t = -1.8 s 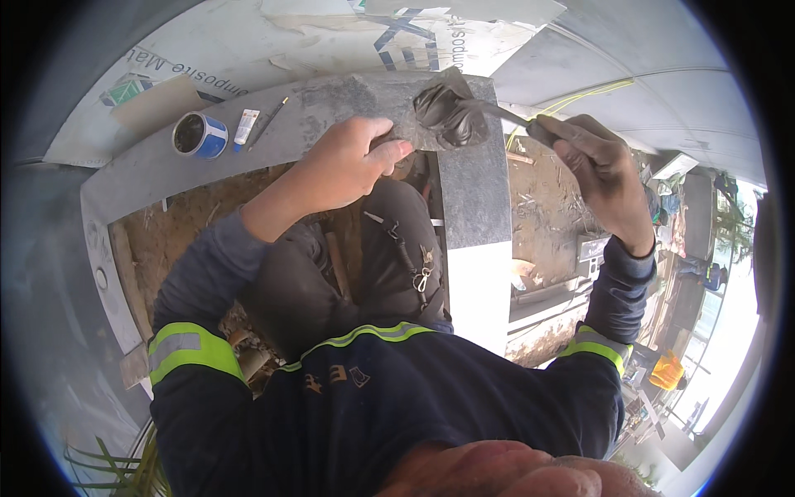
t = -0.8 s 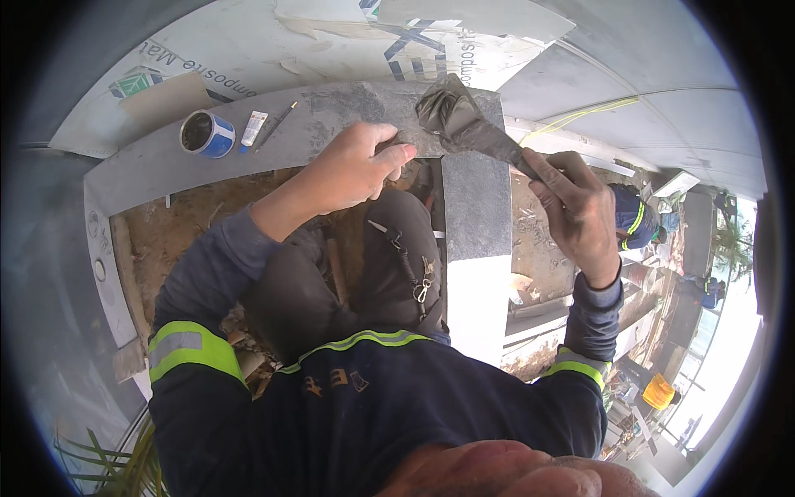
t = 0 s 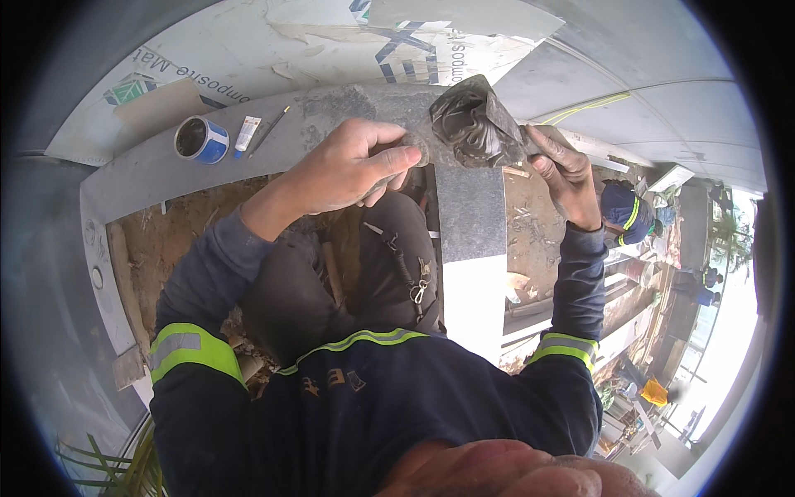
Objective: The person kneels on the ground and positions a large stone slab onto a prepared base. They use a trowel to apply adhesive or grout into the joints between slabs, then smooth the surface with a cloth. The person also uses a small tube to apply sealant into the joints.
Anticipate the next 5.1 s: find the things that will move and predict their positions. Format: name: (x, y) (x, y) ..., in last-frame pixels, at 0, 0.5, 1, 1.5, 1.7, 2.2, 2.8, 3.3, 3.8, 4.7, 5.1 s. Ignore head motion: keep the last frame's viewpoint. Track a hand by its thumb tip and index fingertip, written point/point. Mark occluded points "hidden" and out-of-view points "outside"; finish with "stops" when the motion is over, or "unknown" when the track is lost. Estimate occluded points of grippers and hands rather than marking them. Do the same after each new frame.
wide putty knife loaded with dark adhesive: (437, 143) (402, 89) (414, 107) (413, 125) (420, 132) (425, 132) (431, 136) (418, 114) (417, 143) (412, 147) (420, 134)
narrow putty knife: (522, 137) (513, 159) (463, 139) (493, 133) (493, 133) (512, 108) (519, 116) (514, 161) (501, 132) (504, 130) (514, 172)
left hand: (418, 155)/(394, 180) (399, 113)/(403, 119) (405, 148)/(409, 146) (404, 150)/(402, 160) (411, 157)/(405, 167) (414, 161)/(402, 143) (406, 150)/(410, 168) (396, 131)/(390, 148) (406, 158)/(390, 157) (404, 160)/(382, 174) (407, 149)/(392, 170)
right hand: (531, 169)/(524, 131) (538, 185)/(502, 161) (486, 161)/(450, 160) (512, 165)/(501, 125) (527, 165)/(517, 129) (528, 151)/(514, 114) (534, 140)/(524, 108) (548, 183)/(517, 166) (525, 143)/(512, 124) (528, 154)/(513, 120) (542, 183)/(522, 172)

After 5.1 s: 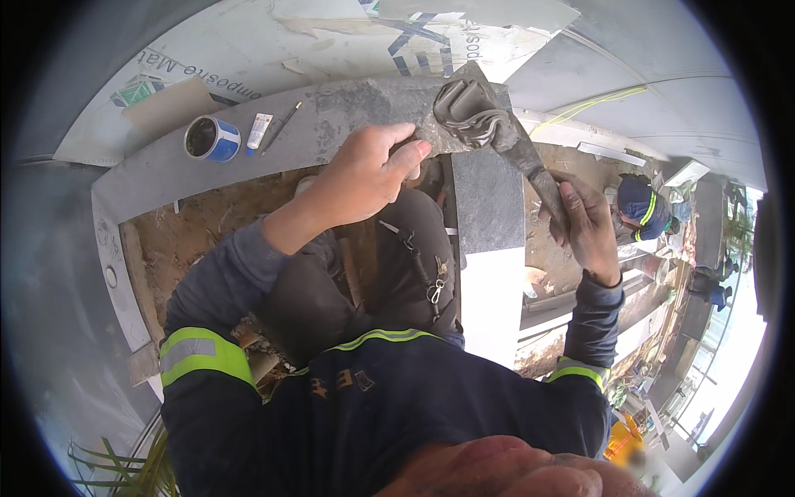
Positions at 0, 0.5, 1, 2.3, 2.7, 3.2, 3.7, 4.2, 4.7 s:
wide putty knife loaded with dark adhesive: (437, 132) (431, 130) (428, 140) (435, 137) (433, 144) (408, 133) (319, 125) (295, 122) (303, 127)
narrow putty knife: (534, 171) (512, 144) (511, 140) (569, 165) (549, 163) (515, 131) (517, 121) (514, 136) (515, 128)
left hand: (425, 148)/(409, 169) (423, 143)/(408, 160) (423, 152)/(399, 170) (423, 149)/(407, 155) (421, 162)/(399, 161) (399, 134)/(401, 158) (310, 132)/(322, 141) (287, 129)/(304, 142) (296, 128)/(311, 135)
right hand: (563, 184)/(543, 171) (527, 177)/(524, 145) (539, 165)/(524, 135) (576, 198)/(581, 162) (568, 185)/(558, 160) (518, 140)/(516, 133) (521, 128)/(516, 119) (521, 141)/(514, 130) (520, 138)/(513, 124)

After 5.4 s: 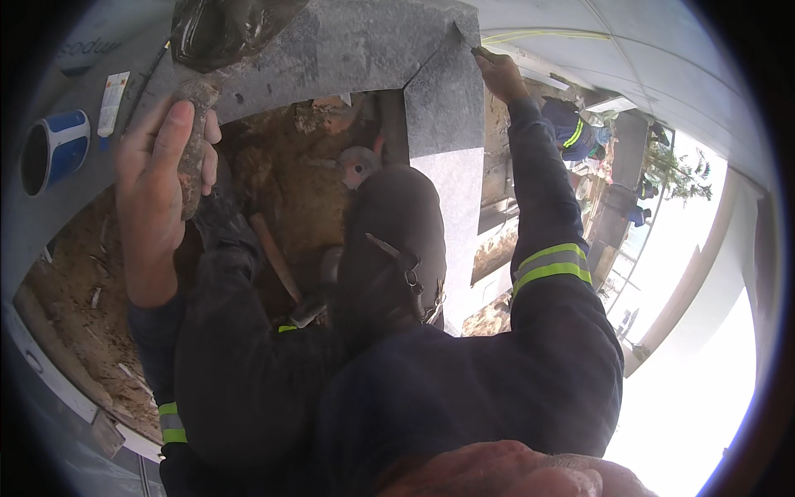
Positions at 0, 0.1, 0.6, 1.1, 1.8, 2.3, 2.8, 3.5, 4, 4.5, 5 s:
wide putty knife loaded with dark adhesive: (202, 77) (201, 72) (219, 68) (232, 76) (239, 89) (247, 98) (253, 101) (253, 94) (227, 99) (231, 108) (233, 110)
narrow putty knife: (476, 51) (472, 65) (460, 59) (486, 57) (470, 41) (476, 43) (481, 65) (497, 95) (547, 92) (509, 72) (490, 73)
left hand: (184, 100)/(212, 107) (182, 96)/(213, 102) (196, 93)/(225, 105) (209, 93)/(237, 108) (220, 105)/(243, 121) (225, 110)/(249, 127) (230, 119)/(256, 130) (234, 106)/(254, 125) (208, 111)/(228, 126) (211, 120)/(230, 138) (216, 123)/(235, 137)
right hand: (476, 55)/(472, 48) (469, 73)/(467, 65) (471, 77)/(466, 58) (494, 71)/(488, 54) (475, 50)/(469, 40) (489, 61)/(474, 45) (491, 77)/(479, 64) (479, 98)/(498, 82) (508, 74)/(504, 76) (465, 68)/(464, 66) (455, 69)/(455, 66)

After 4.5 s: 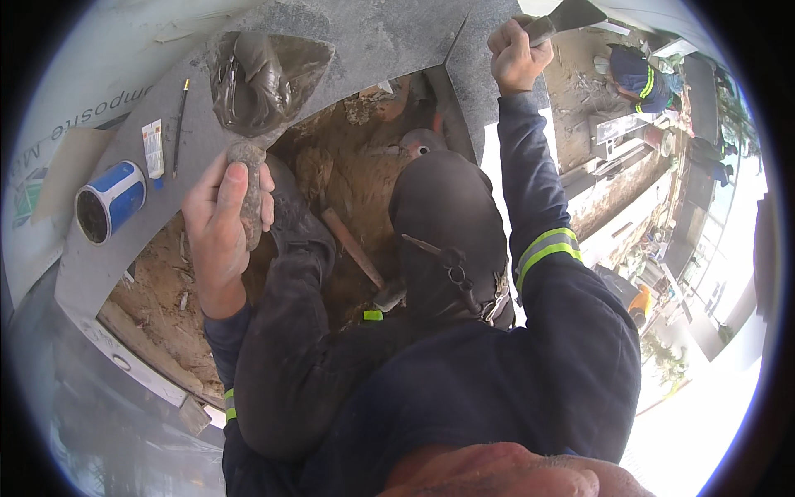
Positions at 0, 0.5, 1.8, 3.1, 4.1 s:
wide putty knife loaded with dark adhesive: (250, 140) (250, 143) (261, 143) (291, 102) (286, 113)
narrow putty knife: (550, 24) (531, 28) (553, 30) (389, 79) (510, 54)
left hand: (231, 159)/(260, 165) (236, 161)/(263, 164) (244, 164)/(270, 166) (283, 127)/(281, 117) (280, 136)/(294, 145)
right hand: (502, 27)/(500, 26) (493, 31)/(492, 28) (518, 29)/(511, 28) (416, 103)/(407, 61) (515, 63)/(509, 48)

